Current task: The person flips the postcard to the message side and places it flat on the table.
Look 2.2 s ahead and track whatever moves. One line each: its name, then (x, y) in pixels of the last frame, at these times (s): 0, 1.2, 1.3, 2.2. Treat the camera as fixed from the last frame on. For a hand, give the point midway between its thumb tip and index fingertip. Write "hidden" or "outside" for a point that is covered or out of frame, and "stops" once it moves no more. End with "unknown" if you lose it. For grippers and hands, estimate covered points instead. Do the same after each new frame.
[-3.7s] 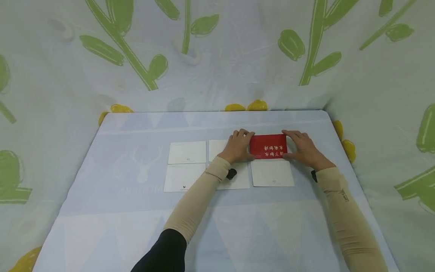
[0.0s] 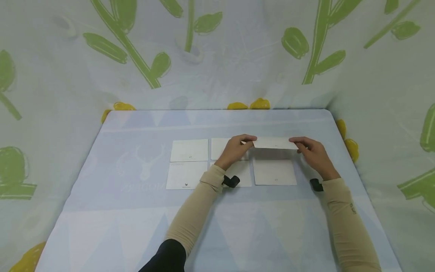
right hand: (293, 141) (288, 145) (289, 145) (286, 149)

